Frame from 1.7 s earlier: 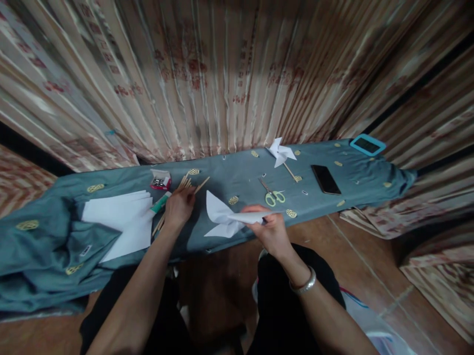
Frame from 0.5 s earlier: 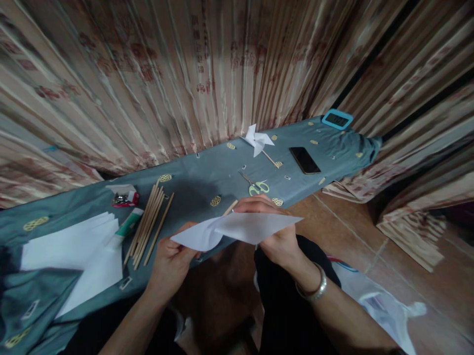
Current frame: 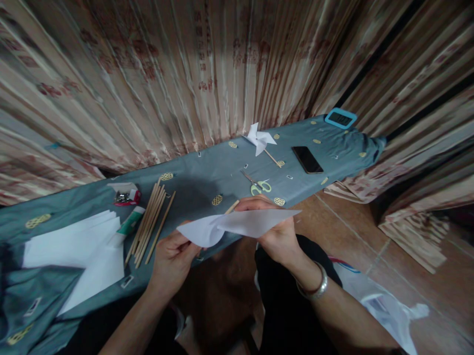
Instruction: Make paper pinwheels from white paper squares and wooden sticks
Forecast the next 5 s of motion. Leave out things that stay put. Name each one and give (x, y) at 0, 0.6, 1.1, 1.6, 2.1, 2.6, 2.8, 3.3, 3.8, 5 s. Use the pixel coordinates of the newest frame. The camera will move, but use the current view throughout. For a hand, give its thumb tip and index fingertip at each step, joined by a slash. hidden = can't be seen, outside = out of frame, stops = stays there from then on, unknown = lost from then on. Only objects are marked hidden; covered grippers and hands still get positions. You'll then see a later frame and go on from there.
large white paper pinwheel head: (228, 225) (220, 219) (222, 216) (218, 224) (219, 227) (218, 227) (218, 227) (219, 225) (215, 233) (216, 231)
left hand: (207, 235)/(205, 249) (202, 237)/(202, 252) (201, 239)/(206, 247) (199, 241)/(203, 253) (197, 240)/(200, 246) stops
right hand: (242, 219)/(235, 214) (231, 215)/(229, 212) (233, 216)/(230, 213) (235, 221)/(229, 217) (239, 222)/(230, 217) (239, 222)/(230, 215) (238, 223)/(229, 216) (239, 220)/(230, 217) (239, 227)/(229, 223) (238, 223)/(228, 217)

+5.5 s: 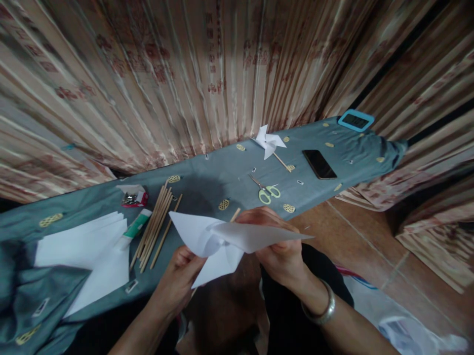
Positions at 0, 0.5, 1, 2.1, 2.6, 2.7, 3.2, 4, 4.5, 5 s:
large white paper pinwheel head: (223, 242) (223, 243) (222, 242) (222, 214) (204, 233) stops
wooden stick: (216, 248) (217, 250) (217, 251) hidden (200, 290) (202, 291) (206, 291) (208, 291) (208, 290) (211, 283)
right hand: (246, 233)/(237, 229) (246, 235)/(238, 229) (246, 235)/(239, 234) (224, 215)/(225, 214) (201, 237)/(211, 232) (204, 238)/(210, 232) stops

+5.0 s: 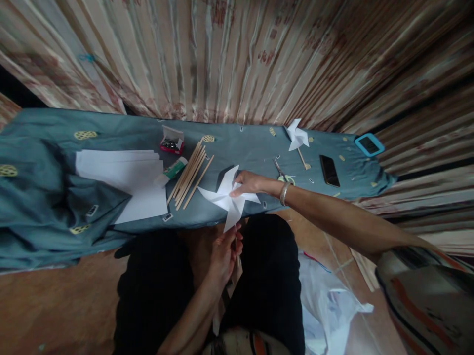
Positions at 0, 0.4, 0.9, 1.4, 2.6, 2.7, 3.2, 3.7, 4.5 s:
large white paper pinwheel head: (230, 195) (230, 195) (231, 195) (233, 195) (231, 196) (231, 196) (231, 196) (233, 193) (236, 180)
wooden stick: (235, 232) (241, 233) (239, 235) (241, 234) (241, 230) (241, 230) (243, 230) (243, 228) (243, 225)
left hand: (240, 228)/(242, 228) (242, 226)/(244, 225) (243, 228)/(245, 226) (246, 228)/(247, 227) (244, 223)/(249, 229) (244, 223)/(249, 229) (246, 223)/(251, 228) (247, 224)/(251, 227) (250, 221)/(251, 221)
right hand: (232, 197)/(236, 196) (232, 197)/(235, 196) (233, 197)/(239, 193) (234, 197)/(242, 193) (232, 198)/(238, 196) (232, 198)/(239, 196) (233, 197)/(238, 196) (229, 191)/(237, 195) (266, 174)/(263, 171)

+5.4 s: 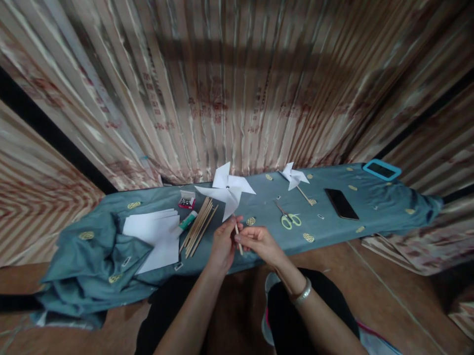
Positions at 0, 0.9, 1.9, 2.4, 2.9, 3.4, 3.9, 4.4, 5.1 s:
large white paper pinwheel head: (227, 186) (237, 189) (246, 193) (246, 193) (247, 194) (250, 195) (246, 193) stops
wooden stick: (236, 223) (242, 219) (249, 222) stops
left hand: (239, 218)/(242, 218) (247, 221)/(245, 219) (253, 225)/(250, 223) (254, 225)/(250, 223) (254, 225)/(250, 224) (255, 229)/(252, 227) (252, 227)/(249, 225) stops
right hand: (232, 239)/(239, 245) (253, 220)/(254, 230) (261, 204)/(262, 209) (256, 208)/(258, 216) (248, 211)/(252, 220) (275, 196)/(275, 195) (267, 201)/(268, 203) (259, 208)/(262, 214) (247, 214)/(251, 221)

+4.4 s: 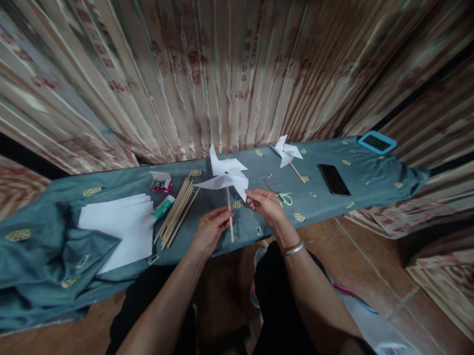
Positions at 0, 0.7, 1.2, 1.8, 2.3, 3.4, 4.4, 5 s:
right hand: (244, 191)/(248, 198) (230, 199)/(235, 207) (259, 179)/(260, 178) (252, 185)/(254, 190) (243, 193)/(246, 192) (249, 196)/(244, 198) (255, 187)/(256, 185) (246, 196)/(249, 193)

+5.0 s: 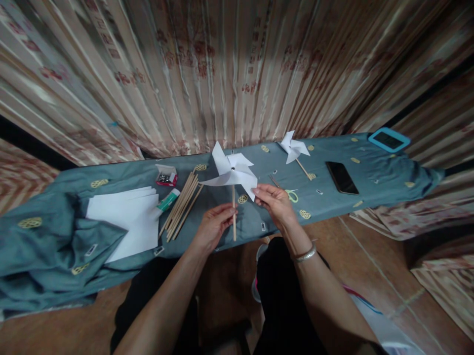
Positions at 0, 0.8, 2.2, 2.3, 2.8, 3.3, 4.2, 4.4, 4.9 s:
large white paper pinwheel head: (233, 169) (234, 170) (234, 169) (232, 170) (232, 170) (232, 170) (220, 164) (218, 161) (259, 150)
wooden stick: (234, 205) (235, 206) (234, 206) (234, 206) (234, 205) (235, 207) (229, 200) (229, 199) (268, 187)
right hand: (253, 191)/(255, 188) (240, 195)/(243, 202) (256, 183)/(258, 187) (253, 186)/(255, 189) (246, 190)/(248, 195) (237, 195)/(241, 199) (226, 220)/(230, 223) (226, 219)/(232, 222) (263, 201)/(269, 208)

